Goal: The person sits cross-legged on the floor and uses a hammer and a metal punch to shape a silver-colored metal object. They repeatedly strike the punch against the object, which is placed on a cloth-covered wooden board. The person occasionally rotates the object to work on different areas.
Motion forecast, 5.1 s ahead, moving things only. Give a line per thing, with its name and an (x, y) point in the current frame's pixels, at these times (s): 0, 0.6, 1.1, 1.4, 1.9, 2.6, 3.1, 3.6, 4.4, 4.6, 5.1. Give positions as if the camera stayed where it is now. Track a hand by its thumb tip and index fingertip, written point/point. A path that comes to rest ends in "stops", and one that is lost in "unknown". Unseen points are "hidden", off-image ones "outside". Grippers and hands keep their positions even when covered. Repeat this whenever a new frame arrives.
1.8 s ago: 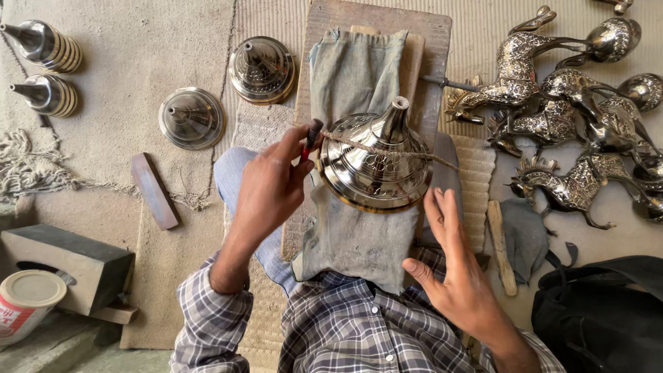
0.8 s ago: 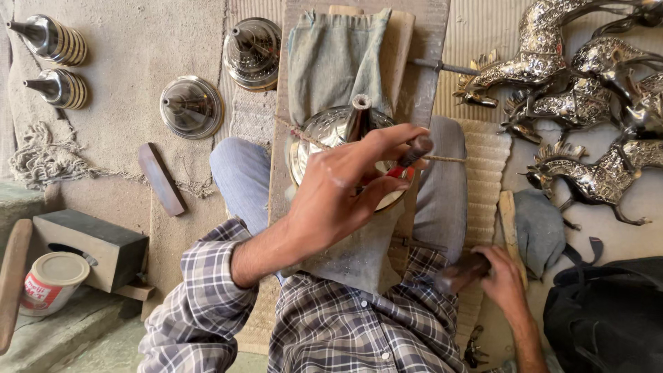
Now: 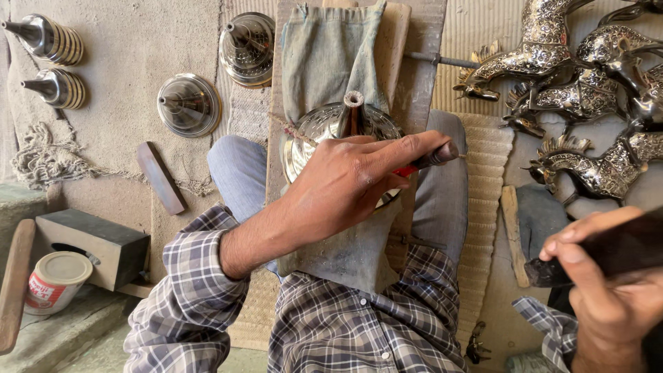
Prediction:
metal punch with red band: (425, 162) (412, 166) (394, 164) (407, 165) (435, 182) (429, 185) (390, 169) (426, 181) (435, 196) (428, 185) (390, 175)
dark wooden mallet stick: (606, 252) (506, 168) (527, 140) (576, 116) (516, 196) (608, 165) (535, 141) (569, 166) (622, 198) (607, 164) (504, 157)
left hand: (405, 189)/(439, 132) (393, 177)/(426, 127) (382, 183)/(391, 133) (385, 181)/(412, 135) (407, 201)/(454, 150) (407, 206)/(447, 160) (379, 188)/(389, 142) (410, 203)/(438, 160) (404, 210)/(459, 170) (402, 202)/(439, 163) (389, 187)/(398, 139)
right hand: (566, 239)/(583, 235) (534, 217)/(545, 156) (558, 205)/(573, 130) (561, 195)/(606, 96) (523, 245)/(548, 192) (536, 230)/(602, 166) (558, 201)/(589, 132) (546, 235)/(582, 159) (546, 235)/(617, 195) (543, 230)/(588, 176) (560, 206)/(552, 127)

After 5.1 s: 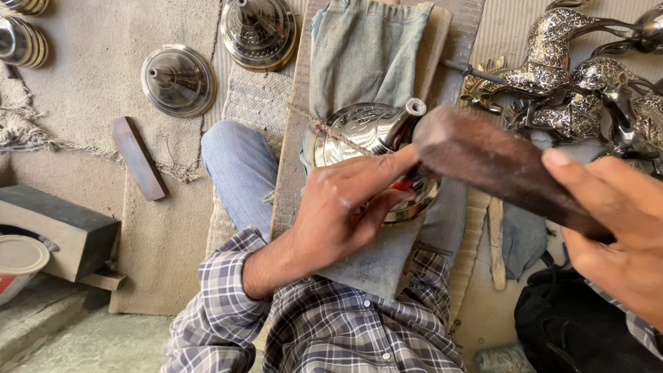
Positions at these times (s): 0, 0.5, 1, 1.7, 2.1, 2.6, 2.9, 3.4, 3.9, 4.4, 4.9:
metal punch with red band: (406, 180) (451, 193) (448, 211) (437, 186) (454, 191) (451, 202) (440, 178) (459, 203) (463, 219) (446, 186) (454, 198)
dark wooden mallet stick: (508, 171) (547, 203) (565, 241) (626, 152) (569, 203) (640, 242) (559, 175) outside outside outside outside
left hand: (400, 191)/(422, 146) (428, 218)/(481, 173) (421, 215)/(479, 192) (418, 201)/(454, 161) (434, 211)/(482, 179) (430, 210)/(486, 188) (419, 194)/(454, 154) (437, 213)/(485, 183) (428, 220)/(494, 212) (424, 197)/(458, 162) (422, 202)/(479, 178)
right hand: (552, 221)/(559, 148) (524, 258)/(579, 197) (538, 263)/(590, 235) (569, 226)/(603, 189) (538, 264)/(607, 206) (562, 243)/(607, 207) (586, 230)/(601, 203) (593, 246)/(613, 235) (607, 268)/(628, 266) (598, 240)/(617, 240) (618, 251)/(634, 253)

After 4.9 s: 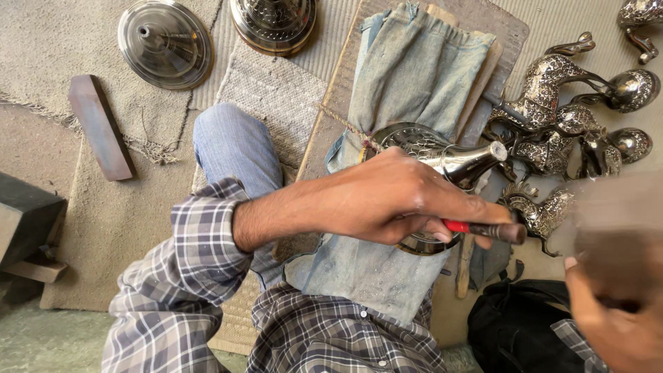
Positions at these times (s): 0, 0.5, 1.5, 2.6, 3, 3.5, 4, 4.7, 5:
metal punch with red band: (477, 229) (478, 241) (471, 218) (342, 126) (332, 153) (321, 154) (407, 171) (448, 207) (449, 211)
dark wooden mallet stick: (616, 238) (617, 280) (641, 224) (452, 226) (455, 201) (440, 204) (509, 229) (544, 296) (543, 302)
left hand: (438, 225)/(512, 217) (445, 241)/(515, 232) (425, 216)/(488, 206) (328, 145)/(350, 106) (303, 171)/(331, 139) (311, 166)/(320, 136) (397, 192)/(423, 150) (420, 215)/(481, 196) (425, 219)/(485, 199)
right hand: (569, 276)/(582, 279) (559, 297)/(589, 288) (580, 275)/(594, 273) (410, 287)/(435, 253) (417, 245)/(445, 200) (408, 250)/(433, 209) (429, 230)/(455, 209) (511, 290)/(543, 280) (516, 283)/(533, 286)

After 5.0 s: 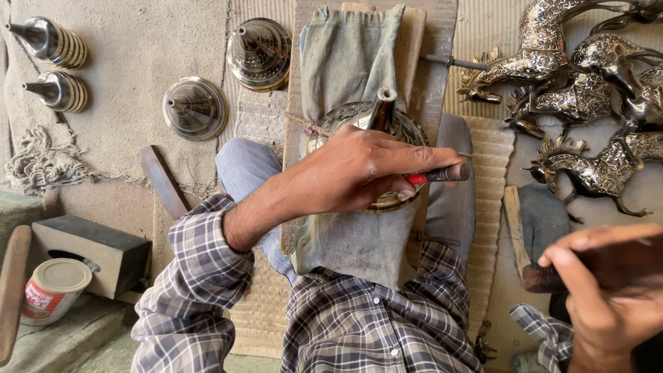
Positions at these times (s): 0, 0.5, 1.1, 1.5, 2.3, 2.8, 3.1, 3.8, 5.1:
metal punch with red band: (431, 176) (419, 164) (409, 158) (433, 176) (431, 180) (405, 166) (436, 181) (438, 188) (442, 188)
dark wooden mallet stick: (606, 264) (603, 124) (552, 114) (593, 157) (626, 171) (518, 150) (629, 151) (632, 252) (638, 160)
left hand: (414, 192)/(457, 153) (401, 177)/(431, 135) (397, 181)/(410, 131) (414, 194)/(455, 151) (415, 192)/(449, 157) (399, 183)/(412, 132) (416, 195)/(454, 156) (394, 188)/(454, 170) (418, 195)/(459, 160)
right hand: (565, 247)/(588, 247) (544, 206)/(613, 121) (552, 200)/(558, 112) (549, 222)/(582, 165) (561, 226)/(586, 173) (565, 205)/(551, 129) (567, 217)/(620, 137) (573, 232)/(592, 223) (578, 217)/(587, 149)

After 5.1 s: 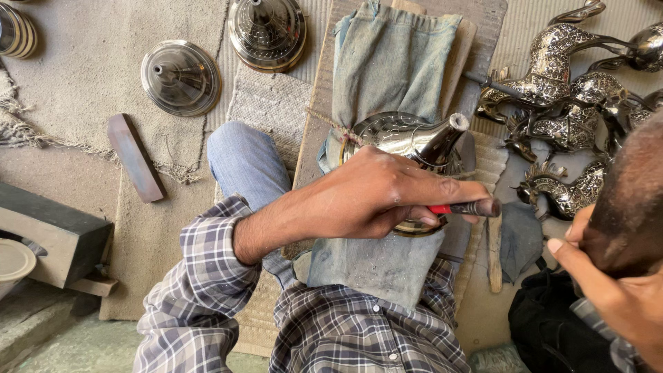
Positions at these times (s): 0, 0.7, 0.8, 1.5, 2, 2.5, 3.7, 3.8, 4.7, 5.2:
engraved silver metal cone: (409, 148) (409, 148) (409, 148) (409, 148) (409, 148) (409, 148) (394, 169) (393, 171) (249, 17) (267, 21)
metal punch with red band: (458, 208) (428, 181) (416, 172) (243, 163) (265, 162) (291, 153) (372, 111) (366, 113) outside (145, 49)
dark wooden mallet stick: (629, 202) (546, 165) (554, 143) (515, 187) hidden hidden hidden hidden hidden hidden
twisted rope loop: (352, 136) (352, 136) (352, 136) (352, 136) (352, 136) (405, 140) (368, 248) stops
left hand: (430, 211)/(480, 184) (409, 203)/(435, 163) (405, 199)/(417, 153) (260, 170)/(235, 140) (278, 162)/(279, 146) (311, 153)/(309, 141) (407, 123)/(406, 104) (403, 126)/(406, 108) outside (168, 15)/(149, 1)
right hand: (563, 244)/(590, 187) (576, 219)/(598, 168) (571, 208)/(585, 143) (477, 187)/(518, 165) (463, 172)/(487, 147) (486, 62)/(483, 60) (408, 115)/(421, 105) (404, 116)/(421, 104) (432, 120)/(427, 111) (442, 116)/(429, 113)

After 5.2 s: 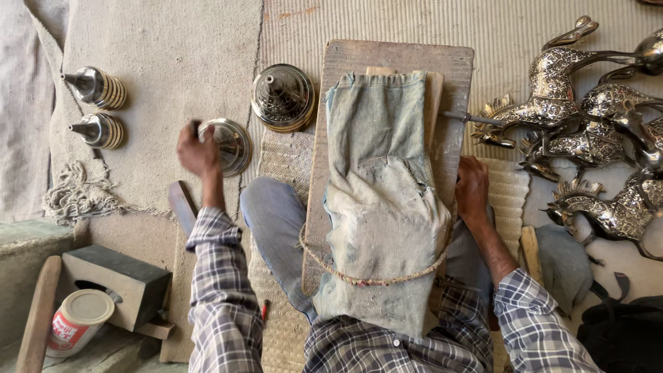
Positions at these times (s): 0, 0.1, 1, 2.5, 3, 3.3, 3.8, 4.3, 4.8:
smooth silver metal cone: (225, 147) (223, 147) (217, 134) (392, 205) stops
metal punch with red band: (194, 130) (193, 145) hidden hidden (292, 217) (289, 211) (284, 200) (279, 189) (354, 165)
twisted rope loop: (371, 282) (371, 282) (371, 282) (403, 231) (400, 215) (403, 207) (409, 197) (396, 218) (410, 226)
left hand: (210, 102)/(196, 95) (215, 118)/(188, 107) (187, 99)/(181, 90) (369, 198)/(356, 168) (302, 195)/(299, 189) (312, 192)/(310, 184) (315, 183)/(319, 172) (302, 194)/(289, 176) (366, 190)/(359, 162)
right hand: (450, 147)/(438, 146) (448, 147)/(438, 148) (439, 149)/(433, 144) (495, 225)/(495, 209) (489, 161)/(487, 153) (499, 147)/(511, 123) (510, 154)/(494, 138) (503, 257)/(500, 227) (529, 254)/(540, 224)

